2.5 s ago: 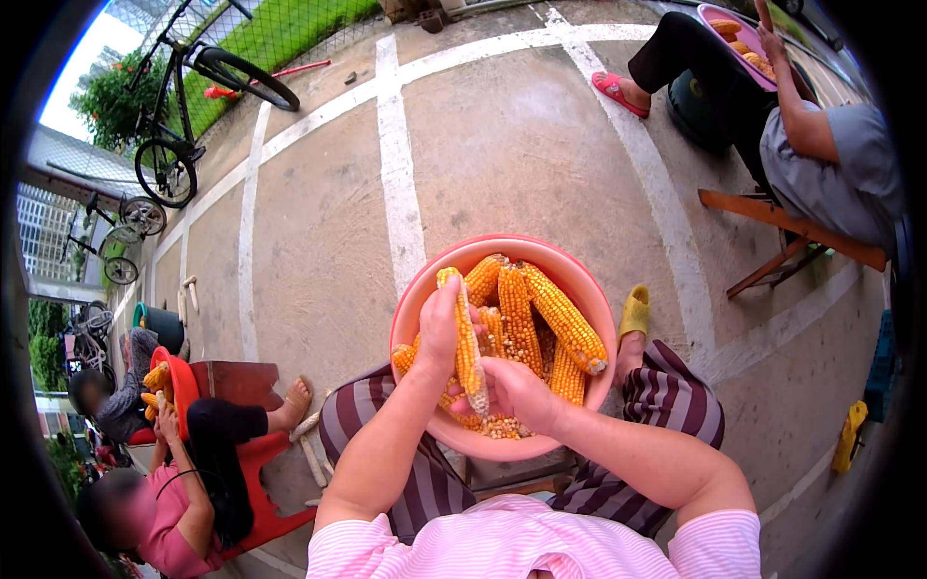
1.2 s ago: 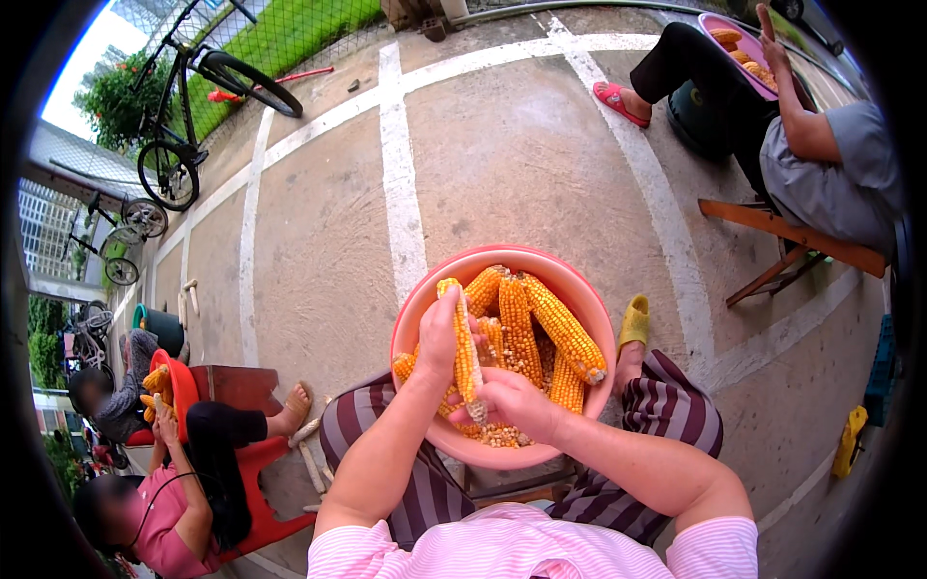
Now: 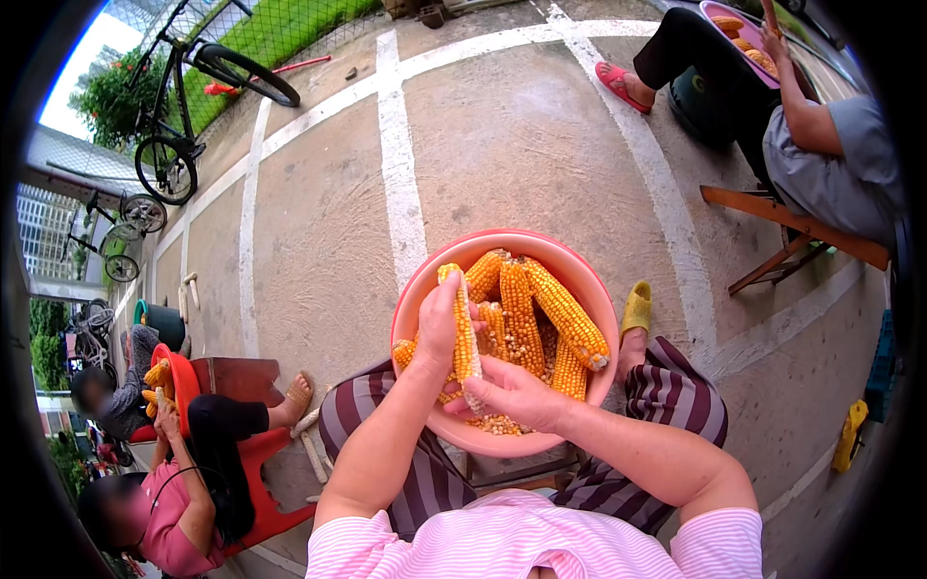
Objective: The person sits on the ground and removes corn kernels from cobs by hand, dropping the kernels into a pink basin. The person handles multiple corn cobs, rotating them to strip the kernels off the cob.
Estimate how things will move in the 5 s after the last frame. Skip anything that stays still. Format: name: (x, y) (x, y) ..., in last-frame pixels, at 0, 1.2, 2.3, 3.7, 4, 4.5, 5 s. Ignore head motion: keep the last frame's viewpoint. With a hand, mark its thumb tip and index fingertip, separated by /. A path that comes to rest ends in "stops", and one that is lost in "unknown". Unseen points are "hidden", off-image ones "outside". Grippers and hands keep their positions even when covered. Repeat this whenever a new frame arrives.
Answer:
partly shelled yellow corn cob: (465, 342) (484, 335) (489, 355) stops
left hand: (451, 272)/(470, 288) (469, 277)/(491, 283) (477, 281)/(481, 292) (477, 279)/(485, 294) (470, 273)/(480, 290) stops
right hand: (467, 376)/(449, 372) (500, 332)/(479, 335) (501, 346)/(481, 361) (505, 340)/(474, 358) (506, 335)/(473, 358) (494, 351)/(476, 358) (497, 351)/(477, 362)

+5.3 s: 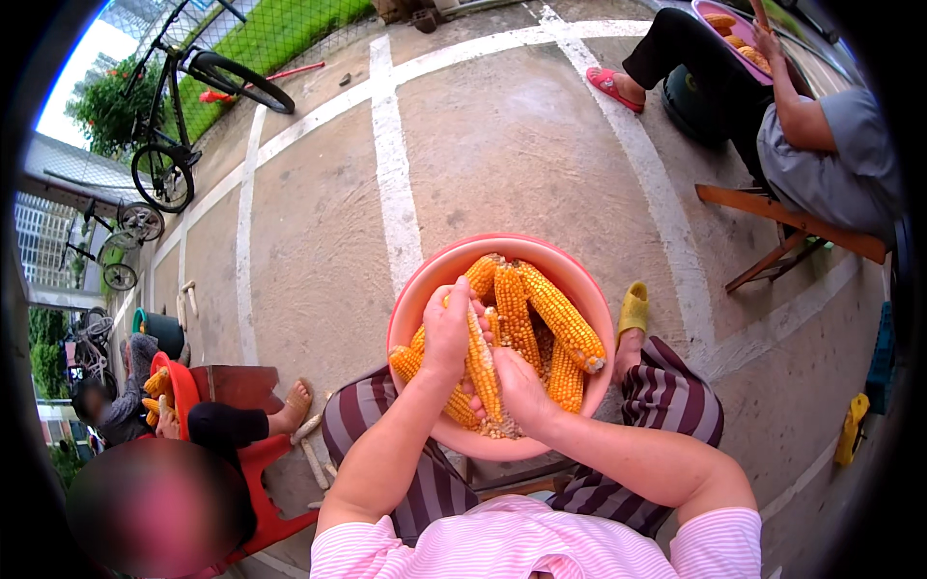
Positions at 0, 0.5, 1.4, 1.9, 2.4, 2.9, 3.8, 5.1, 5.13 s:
right hand: (497, 354)/(474, 362) (488, 360)/(469, 359) (493, 351)/(473, 360) (482, 367)/(466, 361) (482, 358)/(464, 364) (483, 369)/(462, 366) (482, 358)/(462, 367) stops

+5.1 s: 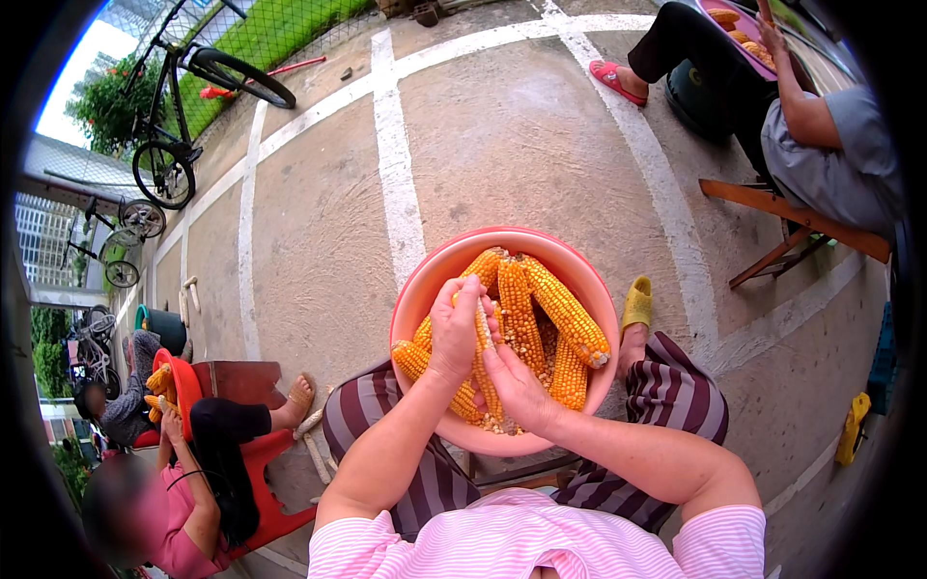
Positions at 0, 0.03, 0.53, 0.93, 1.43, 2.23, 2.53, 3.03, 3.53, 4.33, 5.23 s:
left hand: (472, 277)/(481, 291) (472, 277)/(481, 291) (470, 278)/(480, 291) (475, 279)/(484, 292) (461, 273)/(472, 290) (458, 275)/(469, 292) (457, 273)/(469, 290) (453, 270)/(465, 287) stops
right hand: (488, 349)/(473, 352) (489, 349)/(473, 351) (496, 349)/(473, 357) (498, 344)/(474, 360) (489, 346)/(473, 357) (496, 348)/(472, 351) (499, 344)/(472, 355) (484, 362)/(460, 353) (483, 353)/(461, 357) (479, 368)/(455, 353) (476, 363)/(452, 351)

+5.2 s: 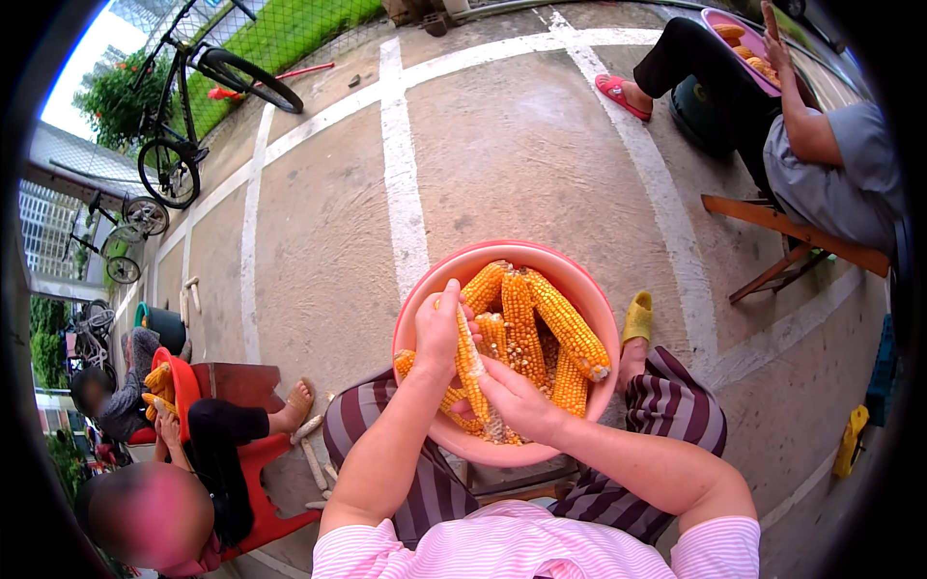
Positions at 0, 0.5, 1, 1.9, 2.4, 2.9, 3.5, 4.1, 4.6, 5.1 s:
left hand: (451, 280)/(462, 299) (443, 275)/(454, 292) (444, 276)/(455, 293) (463, 279)/(472, 298) (482, 285)/(485, 301) (492, 287)/(494, 304) (478, 280)/(486, 301) (466, 276)/(482, 296) (483, 288)/(497, 308) (479, 289)/(495, 307)
right hand: (479, 374)/(455, 362) (480, 370)/(457, 364) (480, 374)/(459, 359) (475, 368)/(471, 363) (475, 378)/(466, 377) (476, 369)/(468, 374) (477, 372)/(462, 370) (477, 362)/(466, 358) (476, 371)/(472, 379) (478, 375)/(470, 376)

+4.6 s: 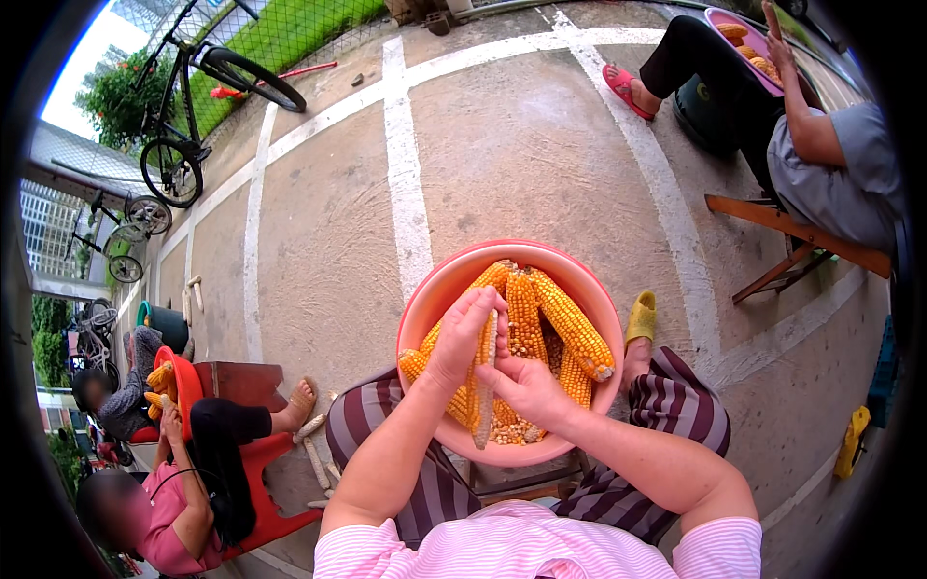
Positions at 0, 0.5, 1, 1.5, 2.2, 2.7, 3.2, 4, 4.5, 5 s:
partly shelled yellow corn cob: (484, 371) (480, 370) (480, 372) (481, 373) (483, 373) (478, 365) (468, 340) (482, 337) stops
left hand: (488, 288)/(502, 308) (483, 289)/(500, 307) (482, 287)/(499, 307) (482, 288)/(498, 308) (490, 290)/(502, 311) (467, 274)/(484, 295) (430, 269)/(443, 277) (475, 283)/(478, 294) stops
right hand: (480, 371)/(476, 379) (482, 375)/(474, 376) (482, 378)/(477, 381) (489, 367)/(487, 383) (484, 370)/(484, 386) (493, 359)/(473, 360) (493, 359)/(477, 372) (505, 352)/(483, 372) (498, 361)/(473, 371) (497, 358)/(473, 374)

